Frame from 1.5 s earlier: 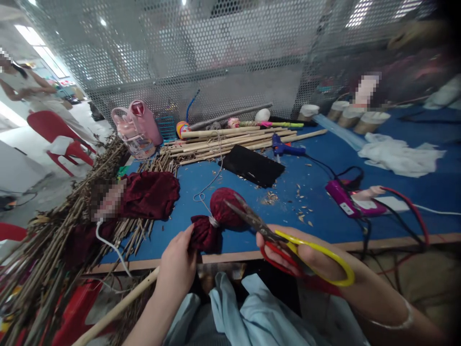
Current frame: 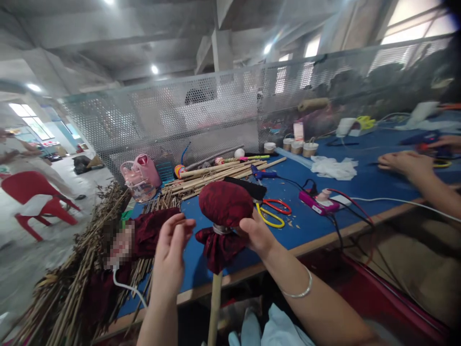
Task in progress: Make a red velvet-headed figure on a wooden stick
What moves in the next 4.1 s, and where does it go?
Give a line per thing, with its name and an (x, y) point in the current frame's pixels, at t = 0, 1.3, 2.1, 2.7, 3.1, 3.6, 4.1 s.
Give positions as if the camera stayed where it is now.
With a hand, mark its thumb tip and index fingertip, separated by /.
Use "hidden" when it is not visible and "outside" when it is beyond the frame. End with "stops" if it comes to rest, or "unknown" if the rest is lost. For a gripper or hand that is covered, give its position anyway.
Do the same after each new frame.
red velvet-headed figure on a wooden stick: (223, 223) (167, 206) (201, 219) (224, 225) (221, 233) (213, 234) hidden
thin white string: hidden (238, 201) (265, 234) (270, 236) (270, 236) (265, 234) hidden
left hand: (179, 227)/(182, 217) (185, 217)/(177, 219) (216, 233)/(209, 233) (232, 260)/(219, 232) (226, 241)/(226, 235) (217, 243)/(216, 245) unknown
right hand: (242, 218)/(227, 191) (279, 184)/(296, 196) (220, 218)/(234, 236) (216, 232)/(217, 233) (225, 243)/(230, 241) (223, 246)/(232, 256) (221, 234)/(237, 238)

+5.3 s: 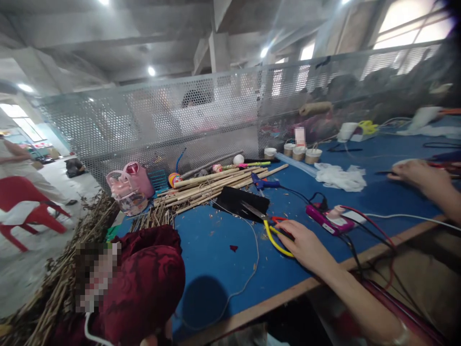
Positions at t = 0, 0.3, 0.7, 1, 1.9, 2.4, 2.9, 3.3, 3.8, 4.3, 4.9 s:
red velvet-headed figure on a wooden stick: hidden (170, 281) (207, 265) (197, 266) (209, 297) (213, 278) (222, 267) (214, 278) (217, 286) (214, 287) (211, 289)
scissors with yellow and red handles: (271, 227) (291, 222) stops
thin white string: (252, 272) (252, 272) (253, 259) (251, 248) (257, 257) (261, 264) stops
right hand: (281, 234)/(275, 229) (299, 227)/(295, 222) (225, 292)/(216, 287) (225, 268)/(237, 281) unknown

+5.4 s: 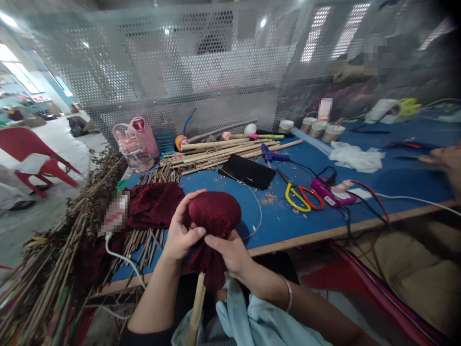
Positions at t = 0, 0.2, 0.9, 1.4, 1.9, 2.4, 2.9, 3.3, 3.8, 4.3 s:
red velvet-headed figure on a wooden stick: (213, 229) (215, 219) (219, 214) (216, 219) (219, 227) (221, 210) (221, 222) (221, 210) (213, 204) (230, 237)
left hand: (206, 228)/(197, 192) (216, 226)/(198, 188) (222, 224)/(211, 201) (217, 240)/(214, 228) (204, 223)/(216, 216) (219, 235)/(218, 235) (205, 218)/(203, 202) (222, 238)/(221, 226) (211, 235)/(208, 250) (230, 276)/(222, 274)
right hand: (205, 237)/(202, 224) (204, 230)/(204, 221) (210, 225)/(208, 219) (212, 227)/(206, 226) (211, 240)/(208, 230) (218, 221)/(213, 226) (215, 231)/(204, 221) (220, 223)/(211, 219) (212, 228)/(207, 214) (227, 267)/(222, 252)

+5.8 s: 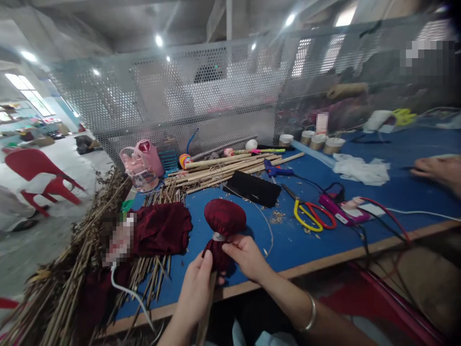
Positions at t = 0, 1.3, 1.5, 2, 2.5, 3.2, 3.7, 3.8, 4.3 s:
red velvet-headed figure on a wooden stick: (222, 231) (224, 247) (222, 232) (220, 225) (218, 230) (217, 236) (234, 239) (231, 241) (229, 238)
left hand: (212, 249)/(222, 252) (232, 268)/(233, 256) (229, 248)/(226, 245) (223, 239)/(221, 228) (214, 234)/(218, 225) (219, 263)/(219, 258) (239, 279)/(223, 251) (216, 247)/(209, 229) (229, 254)/(230, 240)
right hand: (220, 246)/(213, 245) (223, 262)/(215, 251) (222, 248)/(215, 240) (227, 237)/(222, 244) (215, 241)/(212, 247) (217, 249)/(232, 260) (223, 247)/(226, 253) (220, 250)/(219, 249) (226, 243)/(222, 249)

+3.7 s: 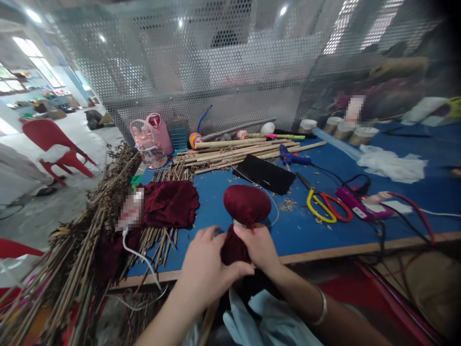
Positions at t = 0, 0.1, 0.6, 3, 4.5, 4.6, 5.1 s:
red velvet-headed figure on a wooden stick: (243, 219) (240, 221) (238, 217) (221, 213) (234, 215) (247, 222) (241, 222)
thin white string: (277, 211) (277, 211) (277, 211) (277, 211) hidden (250, 176) (251, 184)
left hand: (245, 256)/(230, 229) (225, 224)/(219, 207) (237, 232)/(239, 220) (228, 226)/(225, 227) (239, 234)/(233, 222) (246, 239)/(240, 225) (242, 238)/(237, 233)

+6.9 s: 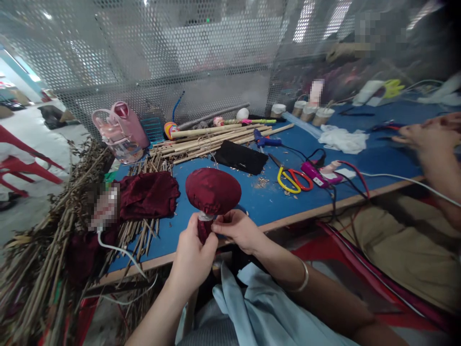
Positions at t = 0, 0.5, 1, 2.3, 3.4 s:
red velvet-headed figure on a wooden stick: (210, 208) (225, 196) (209, 209) (190, 199) (196, 204)
thin white string: (222, 221) (218, 172) hidden (234, 177) (230, 164)
left hand: (211, 231)/(211, 225) (220, 232)/(221, 224) (220, 236)/(218, 231) (195, 224)/(196, 218) (202, 231)/(203, 221)
right hand: (207, 225)/(218, 227) (221, 243)/(219, 248) unknown

